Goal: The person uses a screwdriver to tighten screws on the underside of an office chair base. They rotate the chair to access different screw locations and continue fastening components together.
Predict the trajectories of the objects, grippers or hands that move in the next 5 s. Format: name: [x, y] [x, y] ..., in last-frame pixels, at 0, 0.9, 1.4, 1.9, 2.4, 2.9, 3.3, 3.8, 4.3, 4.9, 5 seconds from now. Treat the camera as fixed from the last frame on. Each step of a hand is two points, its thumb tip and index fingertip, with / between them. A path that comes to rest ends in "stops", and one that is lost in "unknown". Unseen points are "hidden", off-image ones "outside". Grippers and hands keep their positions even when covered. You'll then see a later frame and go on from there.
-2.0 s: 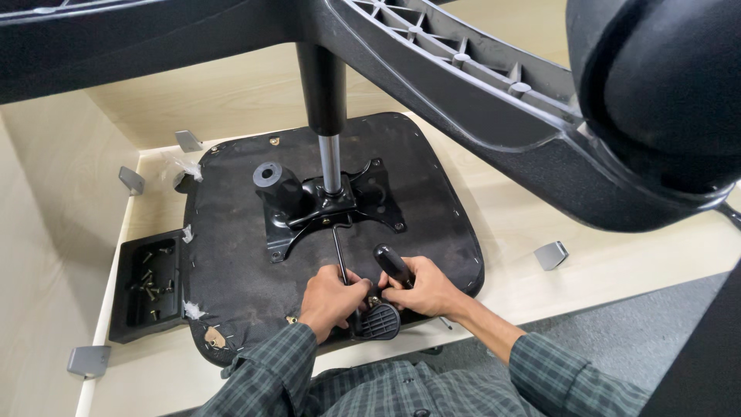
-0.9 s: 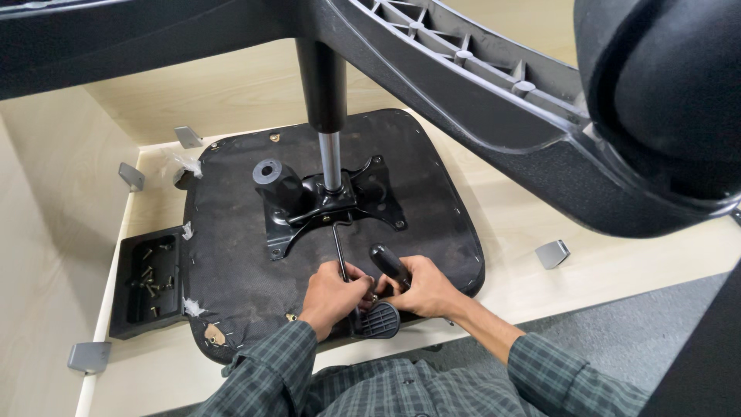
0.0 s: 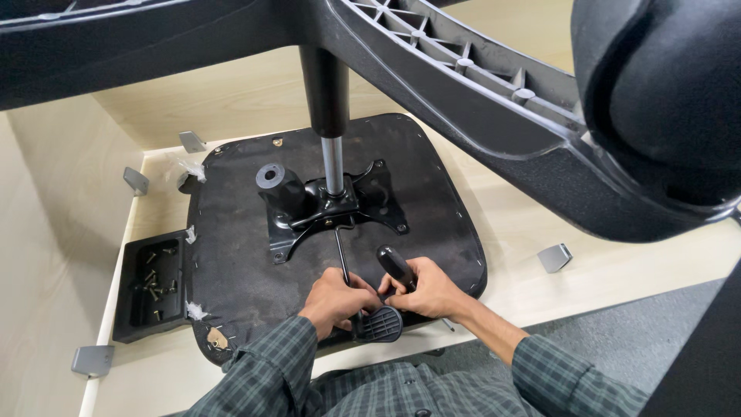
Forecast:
black-handled screwdriver: [408, 279] [408, 277] [408, 264] [392, 246] [375, 264] [363, 267] [389, 239] [379, 251] [381, 249] [381, 256] [378, 259]
left hand: [375, 305]/[372, 299] [377, 303]/[369, 301] [377, 298]/[379, 303] [373, 291]/[378, 296] [370, 282]/[375, 293] [371, 287]/[377, 293] stops
right hand: [387, 301]/[395, 296] [392, 297]/[393, 293] [379, 257]/[387, 274] [362, 247]/[386, 265] [344, 279]/[376, 279] [359, 285]/[357, 265] [376, 252]/[377, 233] [370, 269]/[366, 245] [373, 269]/[368, 243] [367, 279]/[365, 258] [358, 281]/[366, 262]

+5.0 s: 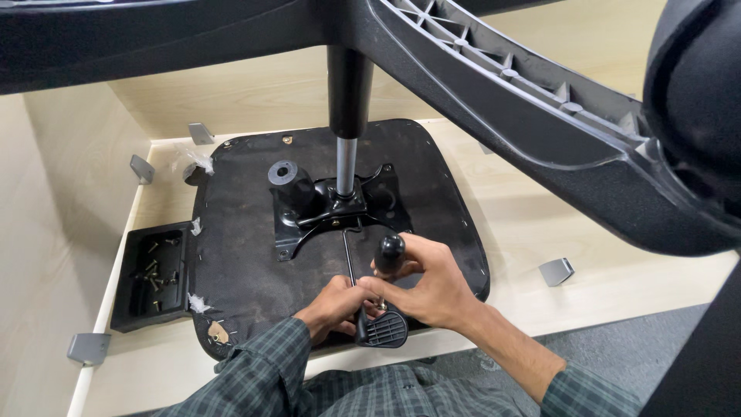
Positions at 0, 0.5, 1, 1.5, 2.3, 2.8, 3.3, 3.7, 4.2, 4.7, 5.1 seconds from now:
black-handled screwdriver: [388, 264] [373, 265] [374, 266] [364, 264] [376, 265] [386, 255] [374, 255] [366, 255] [380, 249] [430, 218] [354, 249]
small brass screw: [382, 303] hidden hidden hidden hidden [382, 301] [379, 303] [377, 302] [376, 299] [354, 276] hidden
left hand: [376, 294]/[379, 303] [371, 289]/[379, 294] [372, 284]/[377, 294] [370, 289]/[377, 287] [368, 291]/[380, 297] [376, 288]/[381, 300] [372, 290]/[381, 301] [370, 291]/[377, 297] [368, 285]/[373, 298] [347, 261]/[363, 269] [306, 266]/[322, 267]
right hand: [366, 285]/[376, 266] [355, 285]/[365, 266] [364, 284]/[360, 252] [361, 286]/[357, 269] [358, 281]/[358, 250] [370, 274]/[367, 243] [364, 276]/[365, 245] [364, 281]/[365, 250] [377, 269]/[368, 235] [408, 219]/[408, 204] [334, 262]/[332, 255]

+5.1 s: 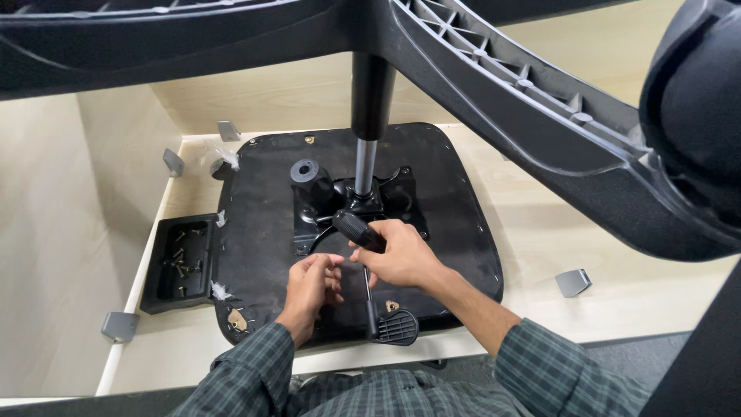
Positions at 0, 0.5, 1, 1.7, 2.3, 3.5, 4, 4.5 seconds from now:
black-handled screwdriver: [376, 244] [288, 251] [225, 263] [342, 222] [413, 214] [432, 143] [433, 126] [427, 158]
left hand: [329, 260]/[343, 261] [260, 259]/[278, 257] [179, 262]/[198, 258] [304, 218]/[321, 217] [388, 183]/[386, 178] [403, 173]/[391, 170] [403, 174]/[388, 165] [390, 170]/[362, 164]
right hand: [357, 256]/[355, 250] [269, 264]/[267, 256] [205, 276]/[200, 265] [321, 206]/[326, 203] [395, 188]/[393, 188] [419, 140]/[422, 146] [420, 123]/[424, 128] [408, 168]/[415, 166]

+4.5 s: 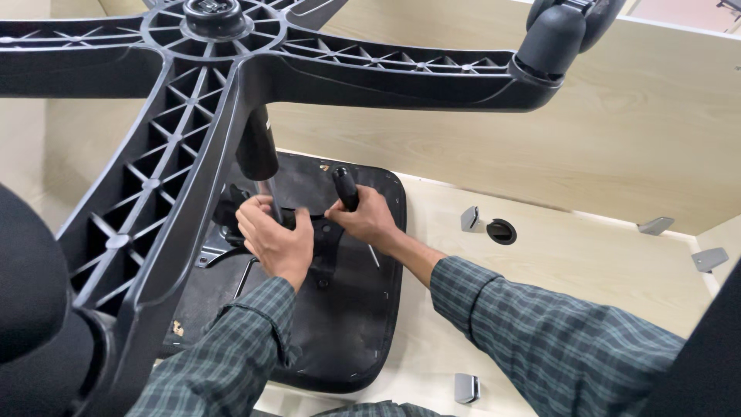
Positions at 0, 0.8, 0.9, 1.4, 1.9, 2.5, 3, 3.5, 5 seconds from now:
black-handled screwdriver: [353, 207] [314, 226] [313, 227] [321, 233] [320, 238] [370, 249] [395, 244] [362, 236] [323, 194]
black office chair with wheeled base: [276, 222] [277, 233] [276, 234] [283, 234] [287, 235] [288, 229] [294, 235] [293, 235] [292, 212]
left hand: [302, 211]/[266, 200] [293, 168]/[270, 165] [294, 172]/[275, 171] [301, 178]/[288, 177] [308, 185]/[299, 185] [311, 200]/[286, 190] [266, 278]/[250, 261] [301, 227]/[254, 207] [296, 102]/[281, 110]
right hand: [327, 213]/[340, 212] [284, 236]/[301, 215] [281, 240]/[297, 211] [287, 228]/[298, 228] [289, 227]/[298, 226] [345, 252]/[359, 247] [367, 250]/[391, 249] [329, 242]/[349, 234] [269, 182]/[281, 156]

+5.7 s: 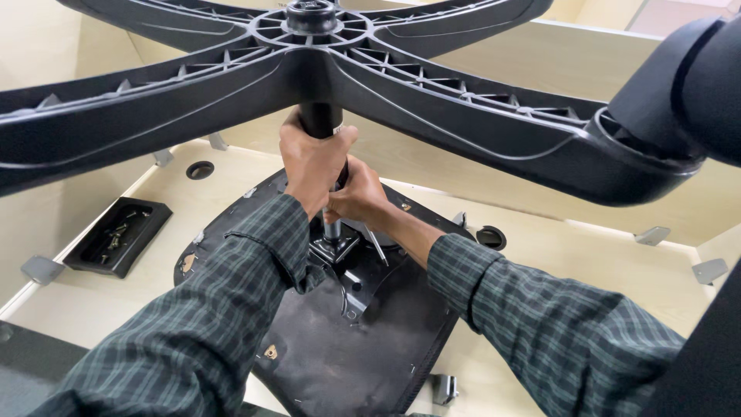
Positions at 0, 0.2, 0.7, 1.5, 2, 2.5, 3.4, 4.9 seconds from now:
black-handled screwdriver: [357, 208] [358, 211] [367, 218] [430, 241] [443, 238] [448, 263] [429, 267] [434, 258]
black office chair with wheeled base: [332, 236] [333, 235] [331, 234] [323, 238] [322, 240] [325, 236] [302, 238] [321, 245]
left hand: [351, 128]/[335, 125] [354, 134]/[336, 128] [358, 143]/[337, 142] [315, 326]/[287, 317] [303, 327]/[235, 330] [284, 315]/[225, 301] [256, 294]/[212, 310] [266, 313]/[175, 356]
right hand: [315, 199]/[323, 175] [322, 202]/[328, 181] [323, 216]/[336, 197] [415, 246]/[417, 226] [420, 244]/[423, 233] [423, 259]/[431, 259] [397, 278]/[421, 275] [398, 254]/[419, 257]

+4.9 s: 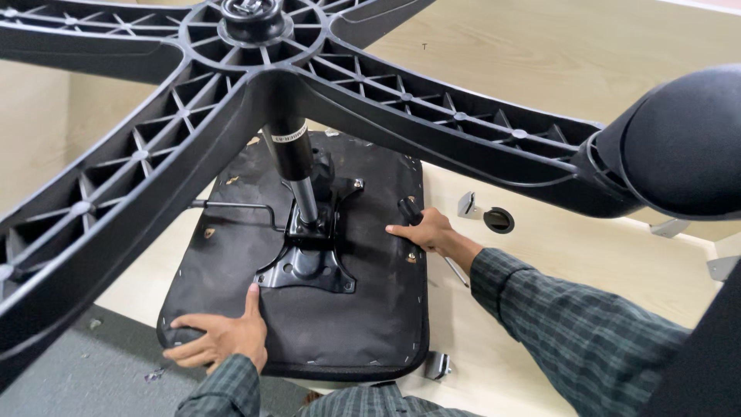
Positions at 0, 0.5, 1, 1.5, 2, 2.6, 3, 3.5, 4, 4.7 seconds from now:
black-handled screwdriver: [426, 233] [428, 256] [425, 255] [443, 231] [454, 226] [468, 220] [463, 250] [471, 270] [454, 239] [395, 209]
black office chair with wheeled base: [309, 219] [307, 213] [309, 210] [320, 204] [310, 217] [314, 215] [290, 215] stops
left hand: [254, 287]/[165, 328] [242, 268]/[157, 276] [267, 279]/[195, 277] [286, 286]/[212, 296] [320, 305]/[219, 326] [276, 302]/[196, 315] [244, 272]/[213, 283] [235, 262]/[185, 243] [224, 245]/[187, 217] [304, 224]/[281, 202]
right hand: [389, 229]/[411, 232] [388, 245]/[412, 255] [391, 243]/[410, 250] [409, 222]/[425, 227] [413, 213]/[420, 214] [443, 217]/[444, 215] [433, 244]/[444, 247] [433, 276]/[455, 283] [415, 238]/[444, 246] [357, 199]/[379, 215]

